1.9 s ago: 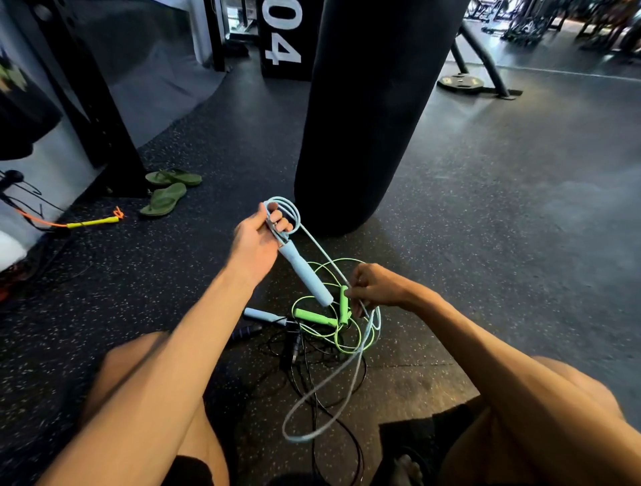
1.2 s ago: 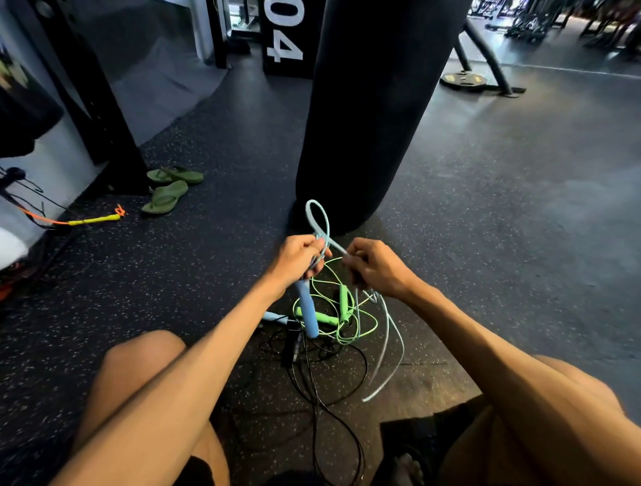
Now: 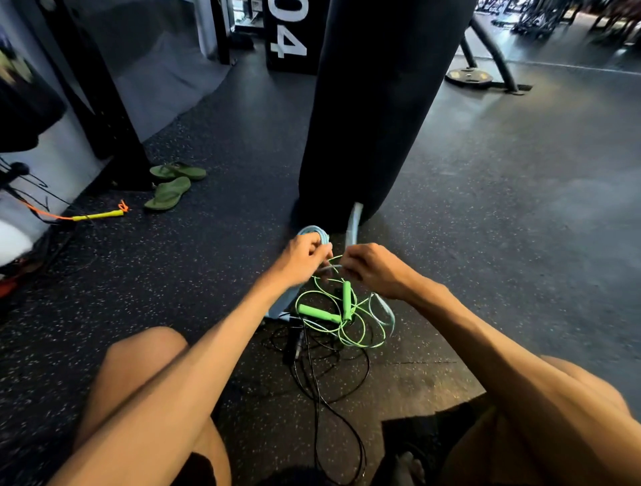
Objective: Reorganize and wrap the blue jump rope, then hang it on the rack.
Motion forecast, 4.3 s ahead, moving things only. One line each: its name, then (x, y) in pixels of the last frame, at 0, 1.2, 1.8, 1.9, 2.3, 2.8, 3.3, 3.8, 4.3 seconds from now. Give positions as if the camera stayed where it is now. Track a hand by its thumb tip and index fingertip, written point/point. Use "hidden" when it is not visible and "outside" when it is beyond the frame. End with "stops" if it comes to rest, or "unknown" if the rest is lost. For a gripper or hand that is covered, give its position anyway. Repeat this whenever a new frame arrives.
light blue jump rope: (312, 259) (294, 257) (254, 260) (253, 261) (309, 280) (317, 254) (275, 254) (326, 286) (310, 250)
left hand: (327, 246)/(322, 259) (280, 213)/(272, 231) (226, 222)/(226, 234) (231, 224)/(230, 236) (313, 234)/(296, 250) (302, 215)/(306, 224) (290, 226)/(295, 234) (340, 244)/(330, 273) (292, 209)/(303, 216)
right hand: (346, 259)/(349, 273) (389, 277)/(391, 279) (430, 299)/(426, 298) (433, 300)/(430, 300) (368, 288)/(374, 257) (340, 274)/(338, 300) (341, 285)/(343, 288) (358, 241)/(364, 248) (349, 293)/(353, 302)

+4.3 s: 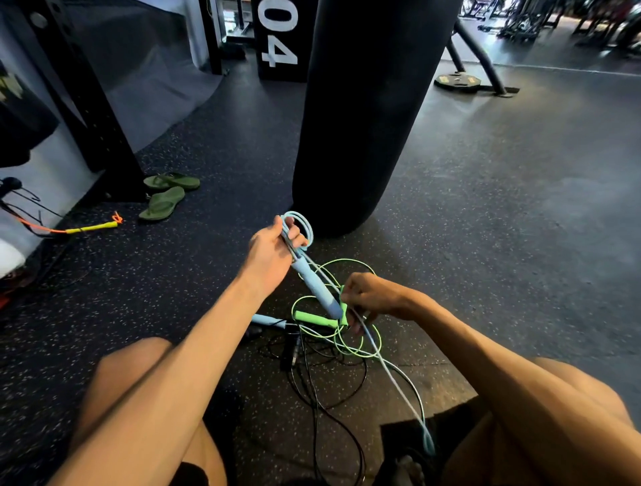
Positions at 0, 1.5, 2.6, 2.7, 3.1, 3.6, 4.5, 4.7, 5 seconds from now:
light blue jump rope: (301, 257) (281, 260) (301, 257) (293, 257) (303, 264) (318, 275) (267, 256) (272, 254) (316, 288)
left hand: (283, 216)/(294, 223) (275, 225)/(286, 234) (283, 224)/(296, 228) (279, 227)/(291, 231) (316, 257)/(319, 268) (313, 235)/(303, 256) (258, 223)/(271, 231) (286, 236)/(294, 248) (323, 262)/(327, 288)
right hand: (342, 297)/(346, 307) (333, 306)/(338, 309) (341, 290)/(345, 298) (337, 303)/(341, 306) (334, 275)/(334, 284) (343, 249)/(354, 270) (342, 304)/(350, 306) (339, 276)/(338, 289) (352, 244)/(348, 263)

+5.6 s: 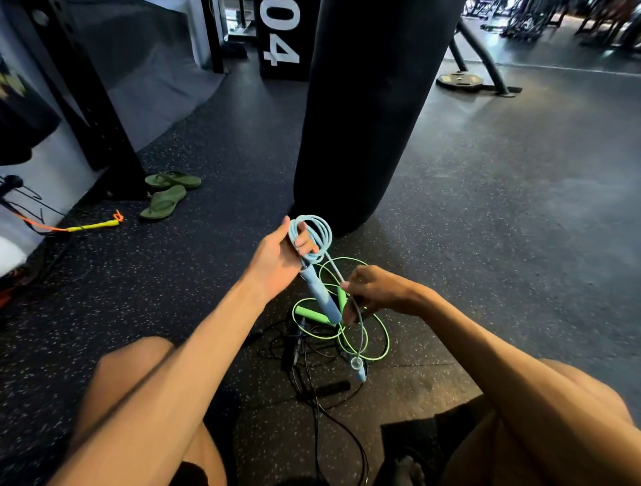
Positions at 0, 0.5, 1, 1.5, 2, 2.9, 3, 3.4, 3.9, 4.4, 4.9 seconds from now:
light blue jump rope: (311, 253) (284, 251) (324, 289) (312, 263) (306, 264) (129, 306) (81, 301) (14, 302) outside outside outside
left hand: (293, 217)/(305, 229) (301, 243)/(303, 251) (334, 252)/(325, 277) (290, 223)/(307, 230) (315, 257)/(310, 268) (142, 267)/(154, 293) (109, 260)/(120, 284) (38, 292)/(41, 288) outside outside outside
right hand: (340, 284)/(349, 297) (337, 299)/(340, 304) (344, 257)/(350, 269) (336, 296)/(340, 293) (337, 287)/(331, 263) (152, 284)/(158, 269) (117, 277)/(122, 261) (47, 282)/(48, 272) outside outside outside

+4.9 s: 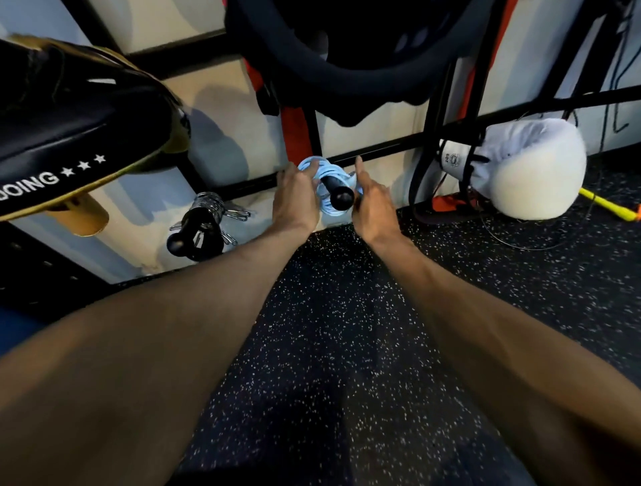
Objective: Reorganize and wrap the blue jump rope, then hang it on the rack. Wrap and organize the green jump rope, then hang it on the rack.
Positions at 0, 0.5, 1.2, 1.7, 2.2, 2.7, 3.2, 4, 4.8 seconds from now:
left hand: (312, 182)/(309, 156) (357, 305)/(358, 302) outside unknown
right hand: (358, 200)/(360, 160) (441, 312)/(435, 304) unknown

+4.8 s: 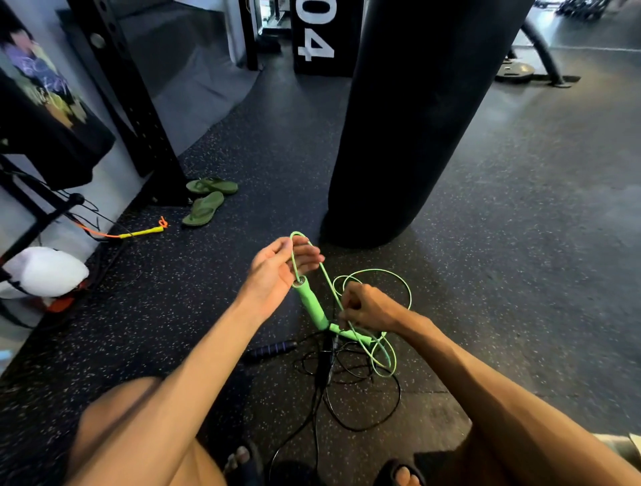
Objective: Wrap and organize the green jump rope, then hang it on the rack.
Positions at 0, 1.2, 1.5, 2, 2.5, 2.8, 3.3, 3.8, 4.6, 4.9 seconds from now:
green jump rope: (335, 306) (321, 312) (324, 304) (309, 291) (318, 304) (332, 295) (296, 281) (320, 299) (305, 277) (306, 282)
left hand: (291, 242)/(307, 243) (323, 270)/(311, 291) (319, 258)/(307, 275) (274, 234)/(284, 235) (323, 280)/(330, 292) (329, 262)/(331, 278) (276, 238)/(289, 241) (320, 274)/(326, 292) (281, 238)/(295, 239) (308, 257)/(313, 262)
right hand: (341, 315)/(346, 309) (343, 279)/(349, 299) (346, 265)/(350, 288) (337, 320)/(341, 318) (348, 267)/(345, 273) (353, 262)/(359, 268) (338, 321)/(344, 320) (345, 274)/(347, 282) (339, 319)/(346, 317) (331, 302)/(335, 305)

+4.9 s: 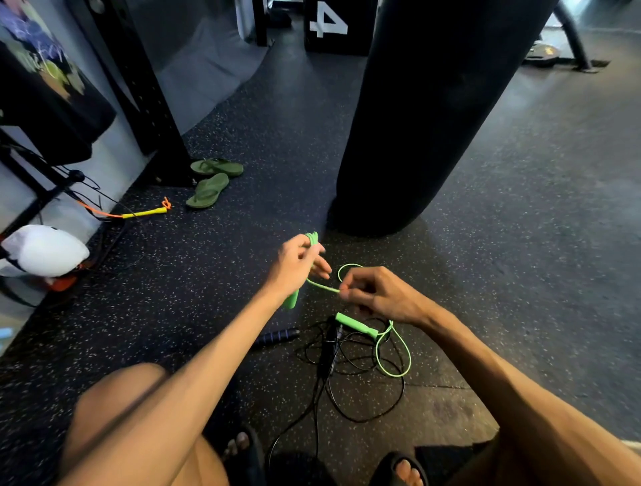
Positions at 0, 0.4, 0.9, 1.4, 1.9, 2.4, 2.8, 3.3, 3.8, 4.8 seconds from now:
green jump rope: (314, 273) (343, 295) (326, 259) (315, 272) (341, 298) (315, 259) (301, 265) (333, 293) (324, 257) (327, 288)
left hand: (315, 245)/(321, 251) (347, 260)/(345, 290) (301, 224)/(315, 231) (313, 235)/(325, 246) (349, 261)/(335, 283) (293, 219)/(303, 224) (297, 228)/(307, 236) (342, 259)/(333, 285) (307, 215)/(315, 230) (335, 264)/(330, 275)
right hand: (339, 294)/(343, 298) (358, 259)/(364, 266) (356, 292)/(365, 290) (336, 293)/(339, 301) (371, 241)/(367, 256) (357, 298)/(365, 300) (351, 321)/(354, 321) (364, 258)/(365, 267) (350, 273)/(362, 290) (346, 280)/(342, 289)

